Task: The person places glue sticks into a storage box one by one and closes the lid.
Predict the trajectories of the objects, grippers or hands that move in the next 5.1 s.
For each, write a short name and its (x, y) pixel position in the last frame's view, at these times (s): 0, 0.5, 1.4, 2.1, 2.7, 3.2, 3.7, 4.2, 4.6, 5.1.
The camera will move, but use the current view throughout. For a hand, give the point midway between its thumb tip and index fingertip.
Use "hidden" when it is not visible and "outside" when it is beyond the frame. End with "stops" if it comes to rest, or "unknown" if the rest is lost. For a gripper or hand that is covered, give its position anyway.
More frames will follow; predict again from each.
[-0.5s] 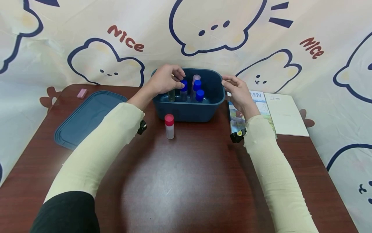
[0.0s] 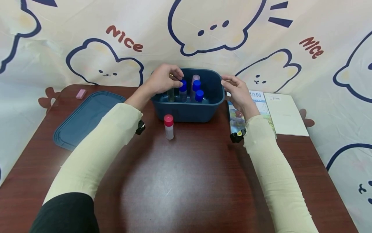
left hand: (179, 81) (174, 80) (167, 84) (164, 92) (164, 106) (167, 118) (167, 121) (167, 122) (167, 120) (169, 110)

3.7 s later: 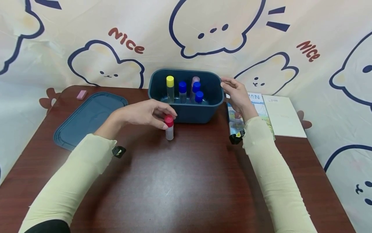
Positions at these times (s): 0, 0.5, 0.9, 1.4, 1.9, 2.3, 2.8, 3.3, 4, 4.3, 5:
glue stick with red cap: (169, 128) (169, 128) (171, 128) (173, 122) (173, 110) (174, 101) (173, 95) (173, 84) (169, 84) (168, 86) (170, 88)
left hand: (168, 122) (167, 122) (167, 121) (170, 111) (170, 97) (169, 84) (165, 76) (158, 65) (159, 68) (161, 71) (168, 76)

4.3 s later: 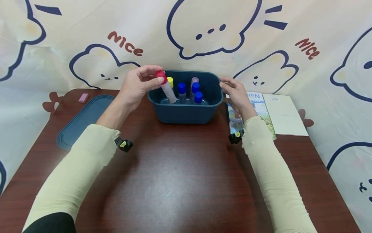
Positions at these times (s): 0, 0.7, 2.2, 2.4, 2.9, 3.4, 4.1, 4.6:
glue stick with red cap: (166, 87) (169, 89) (175, 95) stops
left hand: (160, 73) (166, 77) (174, 89) (174, 91) (175, 94) (175, 92) (176, 87) (171, 84)

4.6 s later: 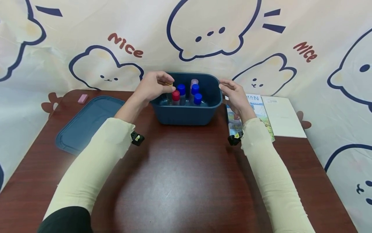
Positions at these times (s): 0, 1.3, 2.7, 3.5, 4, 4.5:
left hand: (170, 85) (147, 82) (109, 90) (87, 96) (72, 103) (70, 110)

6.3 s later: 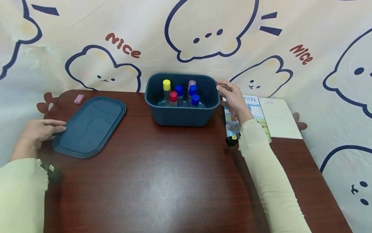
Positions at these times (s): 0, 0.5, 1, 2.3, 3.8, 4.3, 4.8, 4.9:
dark blue storage box lid: hidden (90, 126) (92, 124) (98, 108) (114, 98) (119, 97) (121, 95) (122, 93)
right hand: (212, 84) (212, 84) (212, 84) (212, 72) (165, 78) (161, 79) (162, 76) (162, 75)

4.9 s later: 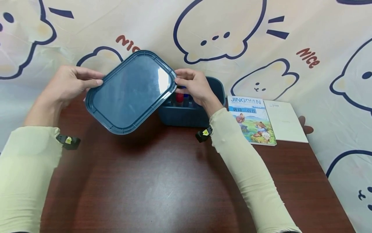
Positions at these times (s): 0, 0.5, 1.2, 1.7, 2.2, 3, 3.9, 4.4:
dark blue storage box lid: (131, 93) (136, 85) (141, 82) (142, 77) (146, 57) (153, 56) (161, 57) (165, 60)
left hand: (100, 77) (98, 77) (97, 81) (97, 72) (90, 55) (97, 50) (111, 54) (117, 59)
right hand: (170, 76) (174, 71) (180, 71) (183, 70) (194, 54) (200, 54) (205, 53) (209, 58)

